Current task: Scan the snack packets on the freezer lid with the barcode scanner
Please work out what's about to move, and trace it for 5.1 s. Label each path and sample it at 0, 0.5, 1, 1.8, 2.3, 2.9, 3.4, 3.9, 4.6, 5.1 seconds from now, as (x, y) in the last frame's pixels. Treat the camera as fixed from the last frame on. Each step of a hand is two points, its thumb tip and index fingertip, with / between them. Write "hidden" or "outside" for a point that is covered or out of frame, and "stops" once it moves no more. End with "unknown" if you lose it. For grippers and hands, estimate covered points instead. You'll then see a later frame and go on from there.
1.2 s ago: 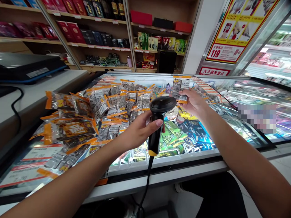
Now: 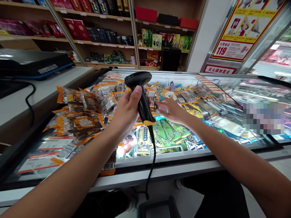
black and yellow barcode scanner: (142, 96) (146, 100) (160, 114) (166, 123) (156, 109) (145, 99) (148, 103) (158, 112) (145, 99) (142, 101)
orange-edged clear snack packet: (157, 104) (167, 106) (174, 108) (182, 88) (184, 98) hidden hidden hidden hidden hidden
orange-edged clear snack packet: hidden hidden hidden hidden hidden hidden (164, 91) (184, 86) (192, 95) hidden
left hand: (140, 84)/(147, 97) (148, 89)/(151, 100) (167, 109)/(165, 114) (175, 123)/(170, 125) (159, 101)/(160, 110) (144, 87)/(149, 99) (149, 92)/(152, 103) (163, 107)/(163, 113) (144, 88)/(150, 100) (142, 89)/(149, 100)
right hand: (159, 109)/(155, 103) (166, 109)/(170, 100) (175, 112)/(173, 102) (181, 89)/(184, 86) (188, 93)/(191, 82) (174, 95)/(172, 97) (167, 90)/(170, 93) (190, 86)/(192, 88) (198, 89)/(198, 87) (153, 94)/(160, 96)

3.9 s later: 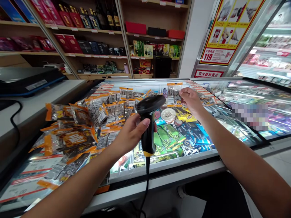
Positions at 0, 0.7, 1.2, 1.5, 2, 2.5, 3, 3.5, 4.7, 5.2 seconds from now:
black and yellow barcode scanner: (148, 122) (135, 111) (133, 112) (139, 116) (156, 131) (156, 129) (129, 109) (136, 116) (140, 118) (132, 114)
orange-edged clear snack packet: (174, 93) (183, 100) hidden hidden hidden hidden hidden hidden hidden hidden
orange-edged clear snack packet: hidden hidden (149, 98) (157, 91) (174, 93) (174, 92) hidden hidden hidden hidden
left hand: (152, 118)/(154, 123) (133, 102)/(141, 111) (131, 102)/(140, 111) (140, 106)/(144, 114) (162, 129)/(162, 131) (159, 127)/(160, 130) (126, 97)/(134, 106) (139, 106)/(141, 113) (144, 107)/(144, 116) (135, 102)/(137, 111)
right hand: (179, 93)/(181, 94) (188, 94)/(188, 93) (146, 103)/(153, 103) (158, 95)/(161, 92) (172, 93)/(180, 95) (173, 95)/(179, 93) (165, 95)/(165, 89) unknown

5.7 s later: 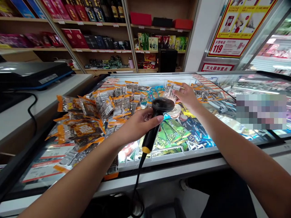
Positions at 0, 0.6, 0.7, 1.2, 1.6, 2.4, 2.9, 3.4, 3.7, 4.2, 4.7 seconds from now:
black and yellow barcode scanner: (155, 122) (137, 102) (137, 102) (145, 110) (148, 114) (143, 107) (127, 98) (121, 99) (124, 100) (145, 111) (147, 110)
orange-edged clear snack packet: (151, 110) (151, 110) (151, 110) (160, 99) (164, 99) hidden hidden hidden hidden hidden hidden
orange-edged clear snack packet: hidden hidden hidden hidden hidden hidden hidden hidden (143, 113) (163, 91) (163, 90)
left hand: (166, 116)/(161, 123) (138, 90)/(143, 102) (137, 89)/(142, 102) (148, 98)/(151, 108) (153, 102)/(154, 112) (145, 94)/(149, 107) (125, 83)/(133, 95) (118, 84)/(126, 93) (123, 86)/(130, 95) (148, 99)/(150, 109) (149, 100)/(151, 110)
right hand: (172, 90)/(175, 89) (181, 90)/(185, 80) (169, 95)/(168, 90) (161, 105)/(163, 89) (164, 104)/(165, 88) (166, 103)/(163, 96) (176, 99)/(176, 92) (136, 121)/(139, 113) (140, 120)/(144, 114) (164, 89)/(168, 89) (164, 89)/(168, 89)

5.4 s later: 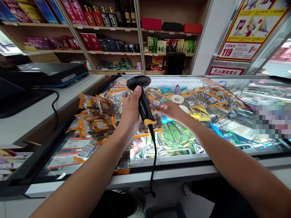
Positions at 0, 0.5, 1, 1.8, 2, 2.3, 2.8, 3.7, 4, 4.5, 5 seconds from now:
black and yellow barcode scanner: (143, 98) (156, 109) (157, 112) (141, 98) (143, 99) (146, 101) (161, 116) (152, 105) (148, 102) (149, 103) (154, 107)
orange-edged clear snack packet: (157, 117) (170, 104) (173, 102) hidden hidden hidden hidden hidden hidden hidden hidden
orange-edged clear snack packet: hidden hidden hidden (155, 100) (155, 100) (157, 100) (178, 91) hidden hidden hidden hidden
orange-edged clear snack packet: hidden hidden hidden hidden hidden hidden hidden hidden (157, 98) (158, 104) (172, 90)
left hand: (140, 85)/(147, 95) (160, 97)/(159, 108) (163, 100)/(162, 111) (139, 84)/(146, 94) (141, 86)/(148, 96) (145, 88)/(151, 98) (169, 106)/(166, 113) (154, 92)/(158, 102) (148, 88)/(153, 100) (150, 89)/(154, 100) (160, 96)/(158, 105)
right hand: (157, 108)/(160, 112) (172, 94)/(175, 97) (176, 92)/(178, 94) (155, 106)/(157, 102) (155, 107)/(157, 103) (152, 108)/(158, 100) (179, 88)/(178, 85) (198, 87)/(209, 75) (159, 102)/(162, 97) (158, 110)/(156, 103) (169, 99)/(173, 100)

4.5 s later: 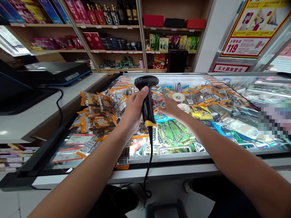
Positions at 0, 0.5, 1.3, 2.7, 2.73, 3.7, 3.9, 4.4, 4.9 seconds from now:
black and yellow barcode scanner: (147, 99) (152, 103) (159, 110) (146, 100) (146, 100) (153, 104) (153, 104) (154, 103) (145, 99)
orange-edged clear snack packet: (158, 101) (172, 87) (171, 81) hidden hidden hidden hidden hidden hidden
orange-edged clear snack packet: hidden hidden hidden (166, 101) (166, 101) (170, 91) (170, 90) (172, 90) hidden
left hand: (148, 85)/(152, 97) (157, 92)/(157, 101) (165, 101)/(164, 111) (145, 86)/(150, 98) (145, 86)/(151, 99) (154, 92)/(158, 104) (155, 92)/(158, 104) (154, 90)/(160, 104) (145, 86)/(150, 96)
right hand: (158, 108)/(156, 100) (169, 96)/(173, 97) (166, 92)/(169, 86) (166, 102)/(166, 97) (167, 103)/(167, 96) (166, 99)/(171, 83) (166, 98)/(173, 82) (168, 97)/(175, 82) (174, 99)/(183, 83)

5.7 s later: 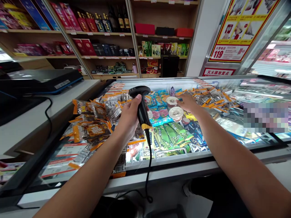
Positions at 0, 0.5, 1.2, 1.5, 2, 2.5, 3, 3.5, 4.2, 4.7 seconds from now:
black and yellow barcode scanner: (142, 107) (132, 102) (146, 113) (157, 122) (153, 116) (135, 103) (142, 111) (145, 113) (153, 123) (99, 93)
orange-edged clear snack packet: hidden (143, 101) (162, 95) (173, 92) (184, 92) hidden hidden hidden hidden hidden
orange-edged clear snack packet: hidden hidden hidden hidden hidden hidden hidden (168, 99) (178, 99) hidden
left hand: (141, 93)/(146, 103) (129, 89)/(136, 99) (151, 102)/(151, 110) (165, 117)/(160, 123) (158, 108)/(156, 114) (132, 93)/(137, 102) (143, 99)/(145, 108) (150, 103)/(149, 110) (159, 119)/(158, 123) (81, 77)/(112, 90)
right hand: (177, 101)/(177, 97) (152, 105)/(153, 101) (164, 95)/(167, 90) (174, 91)/(176, 87) (183, 91)/(186, 82) (159, 98)/(161, 89) (148, 97)/(151, 93) (175, 97)/(169, 89) (184, 95)/(177, 90) (155, 110)/(155, 99)

